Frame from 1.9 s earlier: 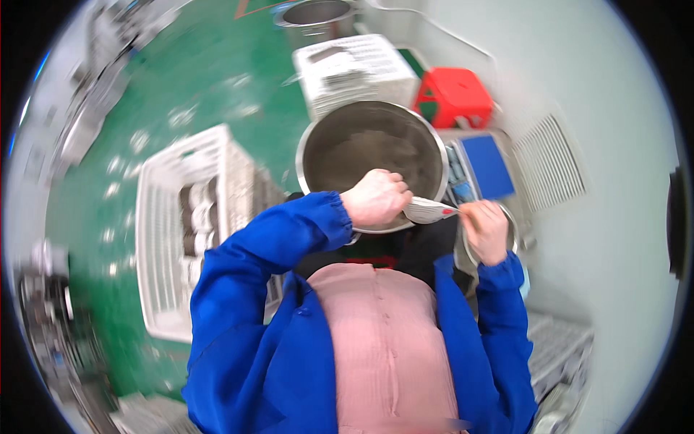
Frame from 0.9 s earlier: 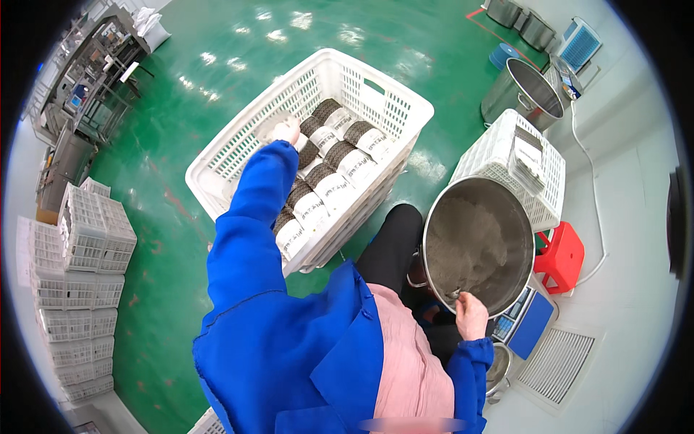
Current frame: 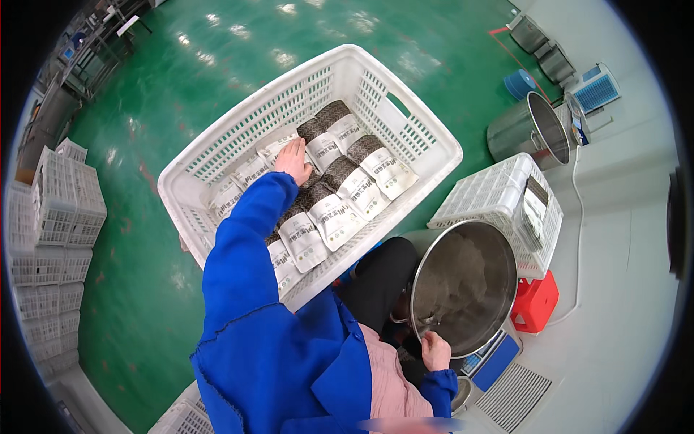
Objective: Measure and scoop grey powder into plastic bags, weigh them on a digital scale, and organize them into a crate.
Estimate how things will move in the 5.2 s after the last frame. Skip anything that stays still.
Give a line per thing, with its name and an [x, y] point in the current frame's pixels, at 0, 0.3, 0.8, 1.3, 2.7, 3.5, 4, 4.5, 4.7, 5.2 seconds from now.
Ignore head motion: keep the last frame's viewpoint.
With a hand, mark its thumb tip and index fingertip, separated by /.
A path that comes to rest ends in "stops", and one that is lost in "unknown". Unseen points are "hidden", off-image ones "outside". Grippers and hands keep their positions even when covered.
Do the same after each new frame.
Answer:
white and brown printed pouch: [284, 153] [288, 156] [291, 160] [295, 164] stops
white and brown printed pouch: [537, 204] [537, 204] [537, 204] [537, 204] [535, 208] [533, 280] [445, 330] [453, 352] [453, 352] [446, 348]
left hand: [307, 163]/[301, 139] [315, 159]/[299, 137] [386, 135]/[373, 98] [437, 339]/[449, 335] [522, 220]/[518, 209] [504, 289]/[512, 290] [433, 347]/[443, 341] [440, 357]/[450, 348] [440, 351]/[452, 343] [446, 341]/[435, 340]
right hand: [425, 338]/[427, 335] [420, 336]/[422, 333] [425, 342]/[431, 338] [466, 333]/[466, 320] [426, 325]/[427, 325] [428, 320]/[427, 321] [450, 339]/[442, 333] [452, 341]/[444, 339] [452, 341]/[444, 339] [448, 341]/[438, 347]

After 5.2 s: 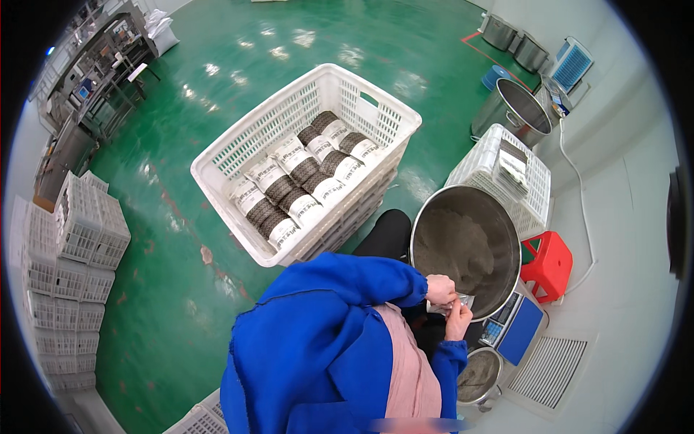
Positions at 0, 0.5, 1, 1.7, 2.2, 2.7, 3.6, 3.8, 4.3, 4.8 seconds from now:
white and brown printed pouch: [455, 303] [469, 285] [469, 281] [487, 274] [489, 285] [482, 309] [474, 327] [484, 328] [517, 298] [469, 279]
left hand: [454, 297]/[444, 300] [452, 298]/[450, 295] [451, 276]/[446, 285] [468, 287]/[463, 282] [465, 293]/[460, 289] [452, 337]/[449, 333] [456, 269]/[454, 273] [458, 263]/[457, 269] [475, 250]/[483, 243] [439, 276]/[439, 274]
right hand: [456, 297]/[449, 307] [475, 302]/[481, 293] [473, 297]/[487, 288] [477, 293]/[478, 284] [476, 287]/[479, 281] [493, 291]/[491, 279] [453, 370]/[455, 354] [467, 352]/[467, 335] [488, 305]/[488, 306] [454, 289]/[455, 286]

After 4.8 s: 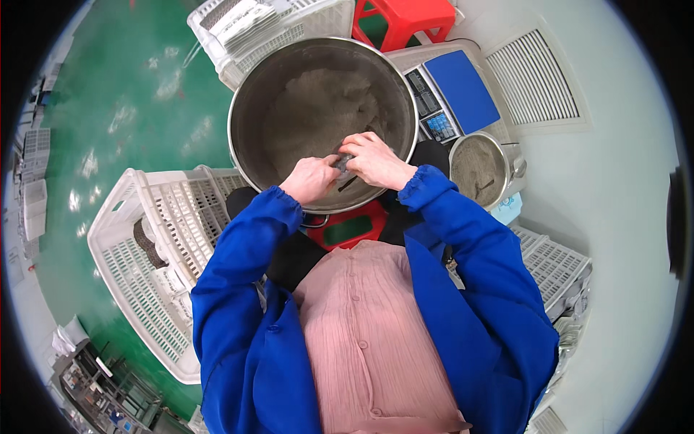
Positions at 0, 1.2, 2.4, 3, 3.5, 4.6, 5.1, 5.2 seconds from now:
white and brown printed pouch: [345, 170] [297, 98] [315, 109] [298, 102] [296, 106] [296, 101] [318, 103] [315, 114]
metal scoop: hidden hidden [296, 97] [363, 142] [329, 146] [353, 130] stops
left hand: [330, 181]/[328, 177] [296, 116]/[299, 115] [314, 126]/[314, 130] [299, 120]/[300, 123] [296, 123]/[298, 124] [298, 119]/[301, 118] [317, 122]/[318, 122] [311, 132]/[312, 133]
right hand: [356, 169]/[353, 165] [367, 168]/[372, 169] [326, 90]/[330, 91] [367, 143]/[370, 143] [348, 143]/[351, 141] [361, 134]/[368, 137] [337, 72]/[334, 77] [323, 83]/[323, 95]

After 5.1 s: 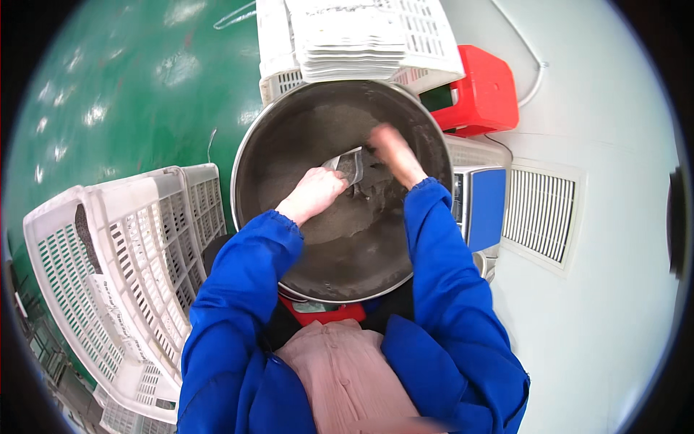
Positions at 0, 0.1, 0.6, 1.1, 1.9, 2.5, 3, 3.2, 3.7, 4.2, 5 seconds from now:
white and brown printed pouch: [347, 167] [338, 178] [364, 240] [427, 288] [511, 242] stops
small metal spoon: hidden hidden hidden hidden [458, 306] [456, 301] [480, 314] [505, 310] [551, 258] [531, 232] [539, 249]
left hand: [336, 189]/[337, 189] [325, 197]/[325, 197] [339, 250]/[340, 247] [354, 273]/[363, 250] [324, 248]/[317, 242] [318, 246]/[313, 237] [318, 243]/[313, 231] [321, 245]/[313, 238] [313, 245]/[305, 226] [320, 245]/[310, 246] [318, 244]/[309, 244]
right hand: [381, 135]/[371, 134] [367, 150]/[355, 158] [397, 232]/[381, 225] [450, 271]/[448, 265] [516, 239]/[524, 229] [452, 276]/[455, 271] [481, 285]/[479, 284] [509, 286]/[505, 284] [559, 228]/[550, 222] [537, 219]/[527, 212] [550, 239]/[546, 233]

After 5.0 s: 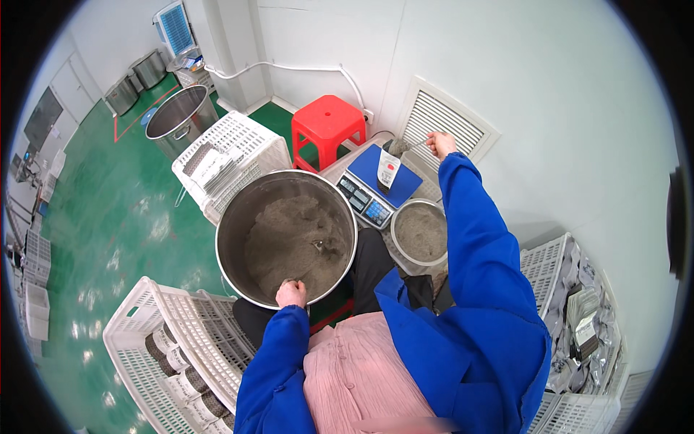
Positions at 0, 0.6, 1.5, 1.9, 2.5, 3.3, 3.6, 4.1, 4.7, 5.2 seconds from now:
white and brown printed pouch: [388, 166] [388, 166] [388, 166] [388, 166] [388, 166] [388, 166] [391, 167] [394, 216] [391, 252] [394, 259]
small metal spoon: [412, 146] [449, 195] [437, 239] [450, 196] [396, 143] [428, 240] stops
left hand: [300, 281]/[297, 286] [300, 281]/[297, 286] [299, 280]/[292, 277] [298, 284]/[295, 289] [298, 282]/[294, 282] [296, 284]/[294, 279] [302, 285]/[298, 290] [334, 246]/[328, 229] [370, 252]/[370, 253] [373, 253]/[371, 254]
right hand: [434, 133]/[428, 135] [468, 177]/[462, 178] [455, 232]/[449, 233] [466, 197]/[459, 196] [399, 140]/[399, 140] [411, 193]/[421, 182] [392, 162]/[399, 165] [416, 206]/[416, 205] [432, 197]/[437, 183] [443, 222]/[445, 196]

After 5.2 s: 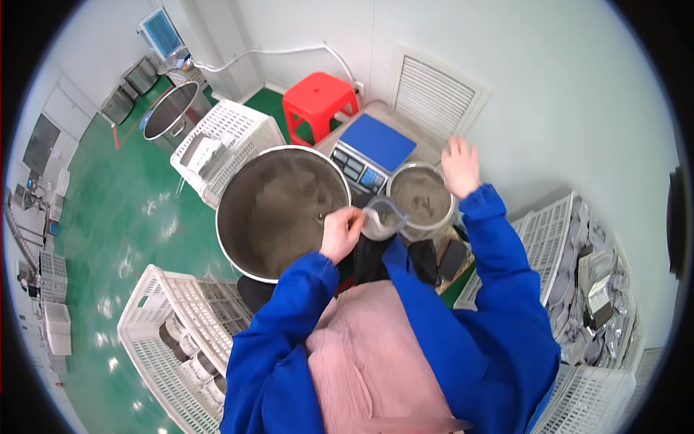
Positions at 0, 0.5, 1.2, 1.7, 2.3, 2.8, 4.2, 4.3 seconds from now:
white and brown printed pouch: [382, 219] [381, 223] [379, 233] [384, 231] [327, 235] [150, 337] [186, 354] [186, 354]
left hand: [362, 217]/[361, 217] [364, 227]/[362, 222] [367, 235]/[369, 227] [366, 230]/[368, 223] [305, 251]/[299, 249] [117, 327]/[128, 332] [185, 339]/[175, 347] [185, 338]/[175, 347]
right hand: [434, 181]/[433, 154] [404, 221]/[403, 217] [384, 231]/[378, 225] [412, 220]/[410, 215] [353, 210]/[347, 208] [304, 233]/[297, 230] [323, 274]/[320, 272] [323, 275]/[321, 273]

